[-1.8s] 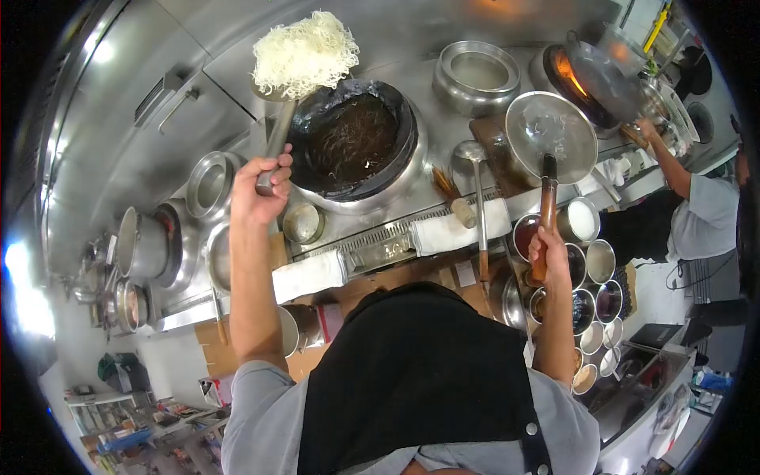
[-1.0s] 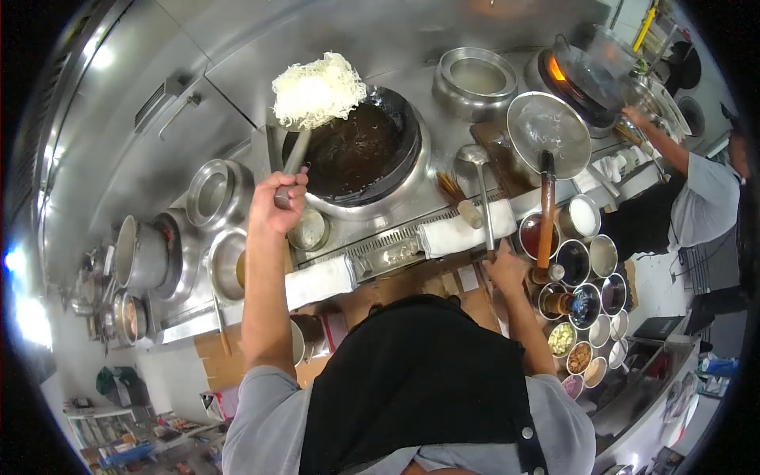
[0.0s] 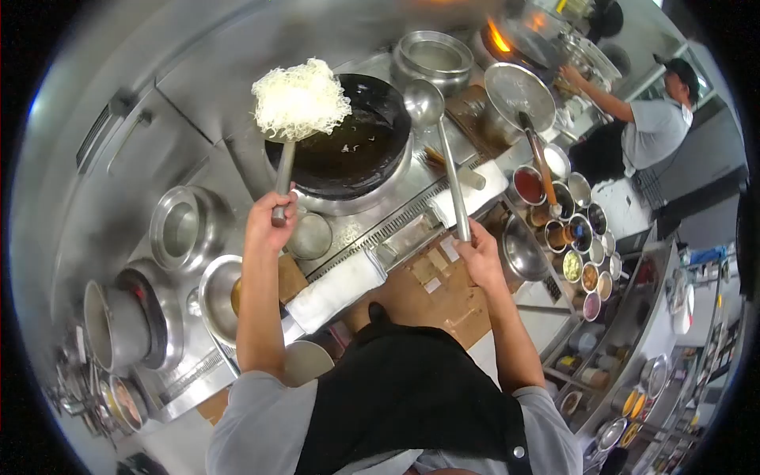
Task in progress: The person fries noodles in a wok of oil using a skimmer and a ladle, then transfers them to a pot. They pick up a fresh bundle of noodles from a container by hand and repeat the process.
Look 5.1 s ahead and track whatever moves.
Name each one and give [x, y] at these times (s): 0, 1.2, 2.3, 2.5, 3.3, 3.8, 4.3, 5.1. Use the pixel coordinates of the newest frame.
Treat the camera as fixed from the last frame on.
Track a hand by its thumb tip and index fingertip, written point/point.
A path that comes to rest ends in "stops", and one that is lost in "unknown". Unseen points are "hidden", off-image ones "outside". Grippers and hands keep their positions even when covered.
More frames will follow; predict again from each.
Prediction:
perforated steel skimmer: [290, 142] outside outside outside outside [596, 452] [524, 372] [355, 257]
long steel ladle: [445, 154] outside outside outside outside outside outside [497, 167]
bundle of white noodles: [299, 100] [597, 472] outside stops
left hand: [283, 197]/[292, 186] outside outside outside outside outside [461, 427]/[465, 419] [361, 370]/[358, 353]
right hand: [456, 239]/[459, 217] outside outside outside outside outside outside [517, 227]/[514, 207]

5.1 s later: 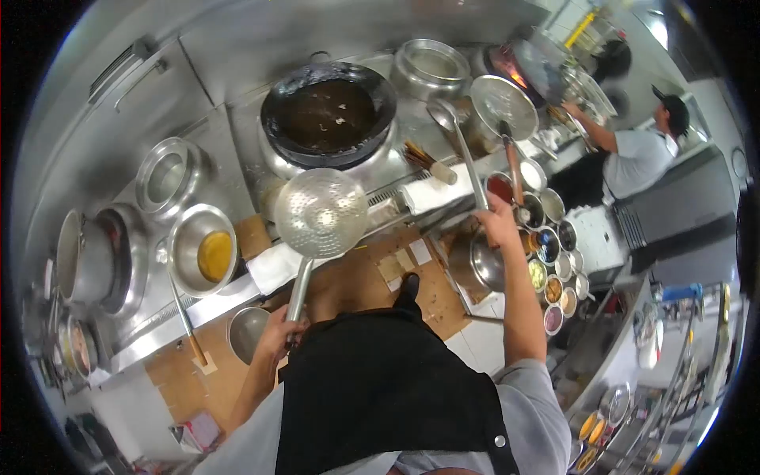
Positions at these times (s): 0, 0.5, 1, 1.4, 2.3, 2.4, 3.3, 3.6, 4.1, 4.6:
perforated steel skimmer: [319, 220] [279, 206] stops
long steel ladle: [463, 152] [452, 166] [458, 177] stops
bundle of white noodles: outside outside outside outside outside outside outside [248, 393] [334, 114] [324, 129]
left hand: [303, 324]/[304, 310] [309, 268]/[315, 267] [358, 382]/[360, 383] outside outside outside outside [416, 446]/[419, 445] [356, 393]/[357, 394] [304, 299]/[312, 298]
right hand: [476, 211]/[477, 194] [467, 200]/[469, 183] [424, 294]/[411, 280] [387, 452]/[370, 447] outside outside outside [284, 387]/[266, 374] [354, 94]/[346, 88] [345, 132]/[340, 133]

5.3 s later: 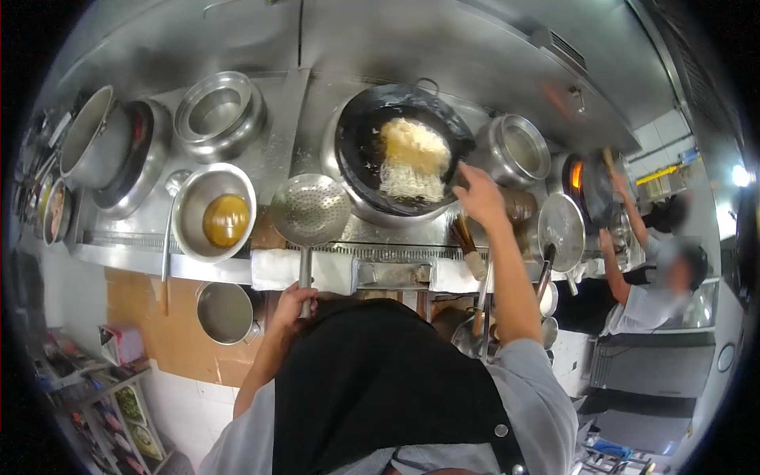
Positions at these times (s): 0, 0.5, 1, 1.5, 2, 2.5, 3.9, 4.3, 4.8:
perforated steel skimmer: [310, 214] [307, 203] [322, 112] [385, 82] [384, 101] [382, 90] [397, 130] [397, 146] [394, 148]
mesh strainer with wooden handle: [558, 237] [558, 242] [568, 188] [435, 172] [447, 170] [458, 152] [497, 157] [449, 118] [438, 123]
bundle of white noodles: [413, 159] [413, 159] [413, 159] [398, 134] [400, 138] [397, 135] [431, 163] [431, 163] [428, 170]
left hand: [314, 289]/[313, 287] [335, 292]/[330, 292] [304, 229]/[297, 213] [328, 129]/[327, 113] [324, 145]/[323, 139] [309, 152]/[311, 138] [354, 208]/[350, 185] [364, 224]/[351, 200] [384, 239]/[367, 213]
right hand: [460, 188]/[464, 164] [547, 304]/[538, 299] [556, 295]/[561, 275] [520, 232]/[507, 205] [526, 215]/[515, 199] [538, 222]/[529, 197] [543, 258]/[551, 231] [495, 200]/[501, 197] [487, 216]/[490, 210]

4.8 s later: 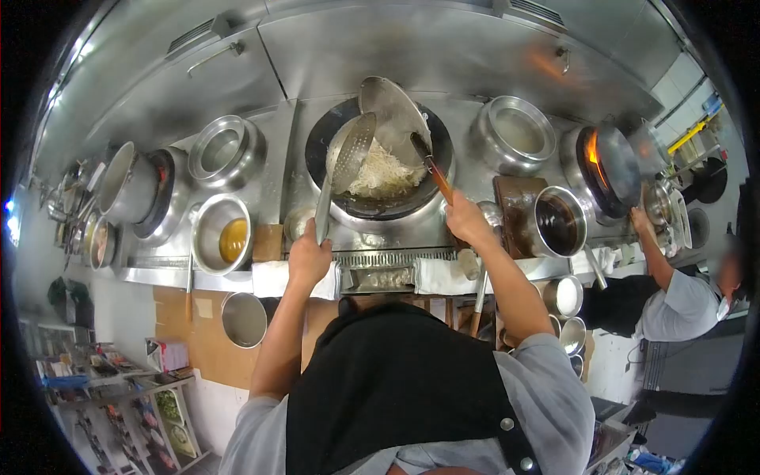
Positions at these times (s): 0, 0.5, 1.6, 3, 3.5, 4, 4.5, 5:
perforated steel skimmer: [350, 157] [355, 135] [331, 122] [320, 113] [340, 133] [329, 121] [314, 123] [325, 135]
mesh strainer with wooden handle: [399, 122] [433, 103] [392, 96] [382, 116] [400, 104] [418, 88] [416, 145] [408, 101]
bundle of white noodles: [382, 171] [392, 153] [362, 114] [333, 133] [347, 137] [320, 139] [300, 147] [300, 147]
left hand: [326, 242]/[311, 219] [333, 217]/[318, 195] [326, 200]/[316, 186] [310, 200]/[298, 181] [321, 208]/[309, 184] [309, 213]/[299, 187] [298, 204]/[288, 182] [300, 215]/[291, 192]
right hand: [449, 207]/[456, 200] [473, 179]/[479, 173] [403, 203]/[413, 203] [386, 211]/[390, 207] [410, 205]/[419, 202] [412, 200]/[419, 204] [406, 228]/[410, 229] [416, 207]/[422, 207]

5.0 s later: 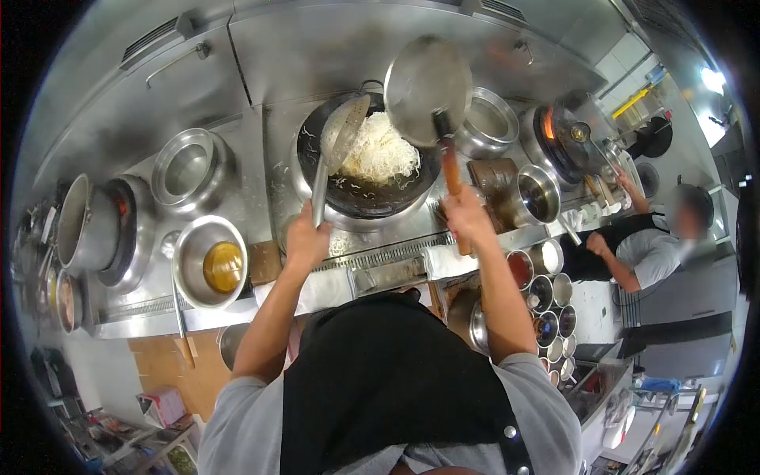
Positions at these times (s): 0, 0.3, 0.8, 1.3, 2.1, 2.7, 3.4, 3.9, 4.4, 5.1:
perforated steel skimmer: [342, 137] [344, 133] [339, 141] [353, 137] [317, 123] [320, 138] [312, 120] [343, 142] [360, 167] [323, 150]
mesh strainer with wooden handle: [431, 101] [406, 123] [422, 152] [419, 110] [409, 121] [383, 129] [431, 109] [413, 131] [361, 137] [419, 149]
bundle of white noodles: [379, 151] [367, 158] [375, 152] [389, 117] [362, 157] [362, 157] [362, 157] [373, 154] [386, 156] [364, 156]
left hand: [326, 224]/[307, 201] [327, 225]/[309, 200] [328, 229]/[307, 205] [348, 207]/[329, 190] [303, 202]/[285, 182] [307, 225]/[291, 202] [304, 201]/[282, 181] [364, 215]/[360, 216] [366, 193]/[362, 194] [307, 214]/[303, 211]
right hand: [448, 199]/[452, 199] [434, 212]/[438, 211] [410, 227]/[413, 227] [429, 207]/[435, 198] [426, 213]/[428, 212] [421, 222]/[428, 218] [465, 198]/[468, 191] [422, 220]/[419, 215] [399, 226]/[405, 191] [386, 241]/[401, 221]

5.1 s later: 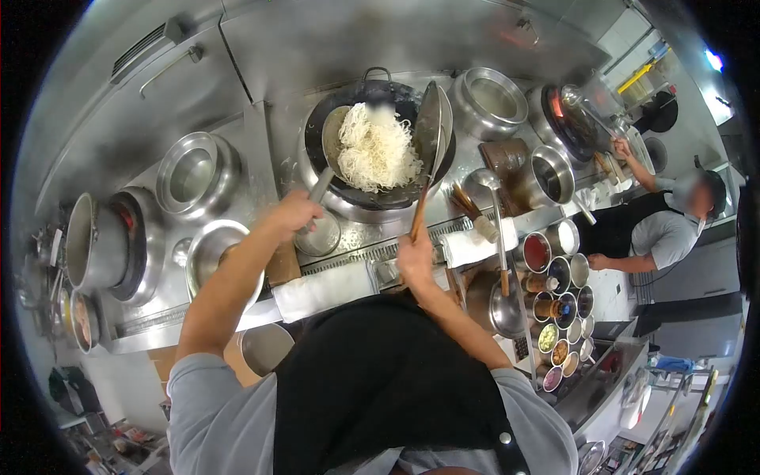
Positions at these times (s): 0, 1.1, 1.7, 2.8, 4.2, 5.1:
perforated steel skimmer: [334, 145] [334, 145] [370, 72] [332, 98] [353, 84] [377, 85]
mesh strainer with wooden handle: [433, 137] [431, 87] [432, 110] [445, 107] [432, 108] [412, 119]
bundle of white noodles: [376, 147] [369, 124] [390, 46] [369, 57] [371, 47] [380, 50]
left hand: [323, 212]/[319, 210] [340, 212]/[343, 205] [351, 123]/[361, 114] [311, 156]/[322, 146] [336, 140]/[347, 125] [356, 138]/[366, 125]
right hand: [406, 234]/[420, 212] [454, 199]/[463, 176] [469, 180]/[470, 180] [483, 188]/[485, 189] [471, 177]/[470, 175] [461, 187]/[458, 185]

